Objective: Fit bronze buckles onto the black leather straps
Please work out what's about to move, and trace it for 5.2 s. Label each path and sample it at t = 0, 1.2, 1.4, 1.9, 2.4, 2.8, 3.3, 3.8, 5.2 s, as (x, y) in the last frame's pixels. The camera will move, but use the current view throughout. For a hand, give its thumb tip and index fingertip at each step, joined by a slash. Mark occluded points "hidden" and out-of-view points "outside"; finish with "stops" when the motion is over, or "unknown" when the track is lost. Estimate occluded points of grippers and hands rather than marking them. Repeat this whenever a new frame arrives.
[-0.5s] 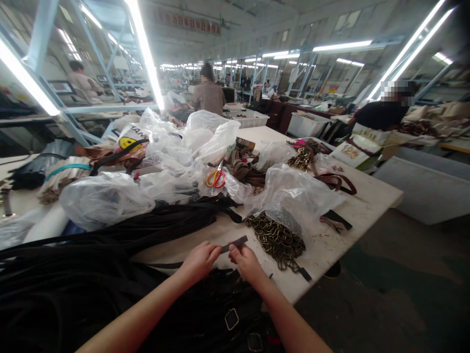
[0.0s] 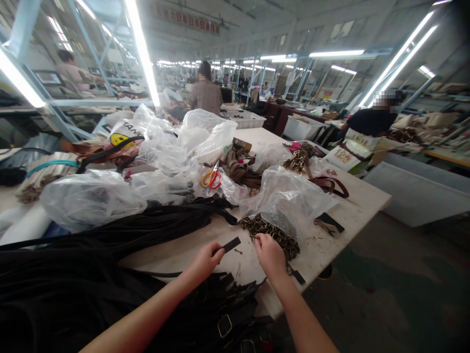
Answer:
black leather strap: (220, 250) (206, 245) (208, 244) (212, 246) (217, 260) (212, 257) (204, 262) (203, 258) (190, 283)
bronze buckle: hidden (220, 249) (219, 249) (228, 246) (225, 262) (220, 259) (212, 257) (210, 256) (202, 287)
left hand: (224, 250)/(223, 259) (216, 248)/(215, 249) (217, 247)/(216, 249) (214, 246)/(212, 255) (220, 260)/(217, 266) (218, 259)/(219, 261) (206, 254)/(207, 254) (206, 253)/(206, 254) (187, 277)/(187, 276)
right hand: (256, 240)/(254, 239) (222, 251)/(223, 255) (223, 250)/(223, 252) (233, 244)/(234, 243) (225, 257)/(225, 251) (219, 255)/(223, 256) (214, 257)/(213, 257) (209, 260)/(214, 258) (251, 244)/(251, 233)

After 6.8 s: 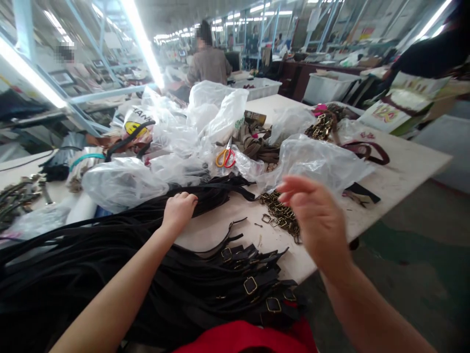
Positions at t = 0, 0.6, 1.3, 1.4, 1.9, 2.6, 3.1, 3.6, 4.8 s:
black leather strap: (187, 203) (216, 244) (231, 228) (232, 229) (225, 223) (226, 223) (229, 228) (235, 225) (233, 230)
bronze buckle: hidden hidden (264, 221) (263, 223) (237, 227) (237, 225) (238, 229) (247, 222) (240, 230)
left hand: (198, 201)/(197, 200) (201, 251)/(205, 246) (237, 230)/(236, 238) (236, 229)/(235, 236) (238, 225)/(237, 232) (238, 226)/(238, 235) (240, 232)/(239, 234) (235, 224)/(234, 238) (235, 230)/(233, 235)
right hand: (275, 206)/(266, 194) (229, 231)/(231, 243) (266, 218)/(269, 219) (265, 219)/(267, 220) (241, 227)/(239, 229) (241, 228)/(238, 220) (242, 231)/(240, 224) (250, 223)/(251, 219) (240, 233)/(245, 232)

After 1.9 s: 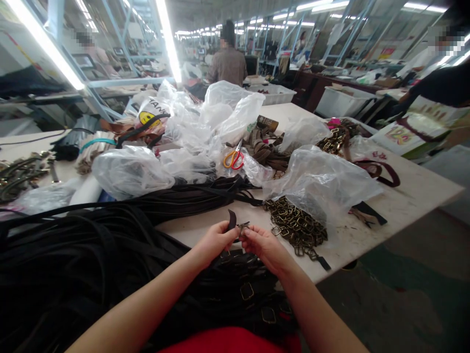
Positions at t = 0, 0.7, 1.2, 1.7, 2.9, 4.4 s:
black leather strap: (230, 225) (231, 225) (233, 230) (239, 228) (236, 233) (248, 235)
bronze buckle: (242, 230) (242, 229) (242, 233) (252, 227) (243, 234) (266, 231)
left hand: (243, 229)/(240, 236) (243, 230)/(242, 239) (244, 236)/(242, 237) (240, 227)/(236, 241) (239, 233)/(235, 238) (235, 239)/(227, 248)
right hand: (247, 232)/(243, 233) (246, 232)/(243, 224) (246, 235)/(244, 228) (256, 229)/(256, 224) (244, 237)/(248, 237) (282, 225)/(284, 220)

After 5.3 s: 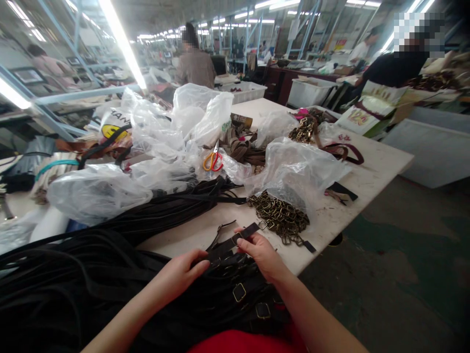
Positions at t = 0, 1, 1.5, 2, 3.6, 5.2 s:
black leather strap: (223, 248) (220, 232) (221, 234) (214, 234) (226, 233) (205, 255)
red and yellow scissors: (214, 159) (214, 159) (209, 160) (223, 157) (254, 250) (233, 177)
left hand: (210, 261)/(209, 260) (221, 227)/(220, 230) (209, 223)/(214, 231) (203, 222)/(208, 226) (228, 231)/(225, 243) (201, 240)/(205, 231)
right hand: (239, 239)/(236, 231) (228, 179)/(228, 176) (207, 167)/(215, 157) (216, 169)/(228, 155) (240, 262)/(238, 243) (224, 178)/(223, 179)

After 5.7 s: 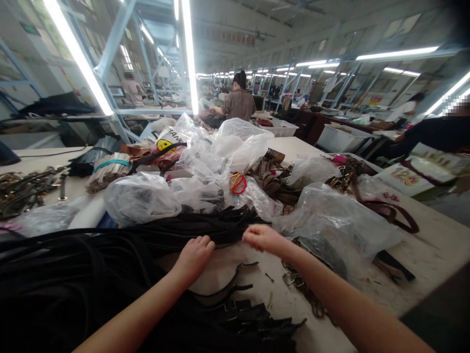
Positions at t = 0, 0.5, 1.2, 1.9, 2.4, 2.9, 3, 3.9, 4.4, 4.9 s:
black leather strap: (208, 244) (250, 298) (252, 281) (252, 286) (246, 272) (252, 278) (255, 288) (246, 285) (236, 279) (246, 285)
bronze buckle: hidden hidden (292, 281) (290, 281) (269, 281) (270, 281) (269, 290) (257, 289) (245, 285) (252, 289)
left hand: (206, 251)/(210, 254) (239, 304)/(240, 297) (256, 283)/(250, 291) (259, 288)/(252, 293) (254, 272)/(245, 279) (258, 285)/(248, 292) (260, 293)/(251, 300) (250, 286)/(251, 290) (240, 283)/(240, 283) (247, 295)/(245, 289)
right hand: (244, 234)/(245, 240) (258, 302)/(253, 288) (291, 284)/(289, 280) (287, 283)/(290, 280) (273, 279)/(270, 288) (272, 275)/(266, 286) (269, 281)/(265, 294) (245, 279)/(247, 285) (243, 284)/(244, 287) (256, 284)/(259, 280)

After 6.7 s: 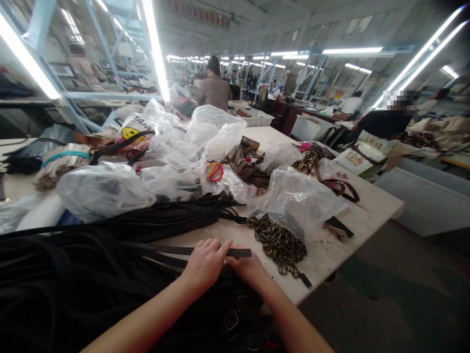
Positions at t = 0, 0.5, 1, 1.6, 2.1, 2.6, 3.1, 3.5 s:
black leather strap: (228, 252) (219, 244) (207, 237) (217, 253) (215, 244) (220, 250) (224, 254) (220, 251)
bronze buckle: hidden (253, 236) (221, 247) (218, 266) (232, 246) (229, 251) (226, 260) (224, 264)
left hand: (223, 257)/(231, 242) (218, 247)/(218, 253) (217, 247)/(216, 243) (213, 256)/(217, 254) (213, 242)/(211, 252) (217, 247)/(213, 257) (220, 250)/(215, 259) (221, 256)/(225, 246)
right hand: (232, 254)/(231, 255) (255, 238)/(256, 241) (227, 252)/(222, 251) (225, 245)/(217, 254) (237, 241)/(234, 238) (232, 244)/(229, 241) (226, 248)/(225, 245) (221, 250)/(222, 248)

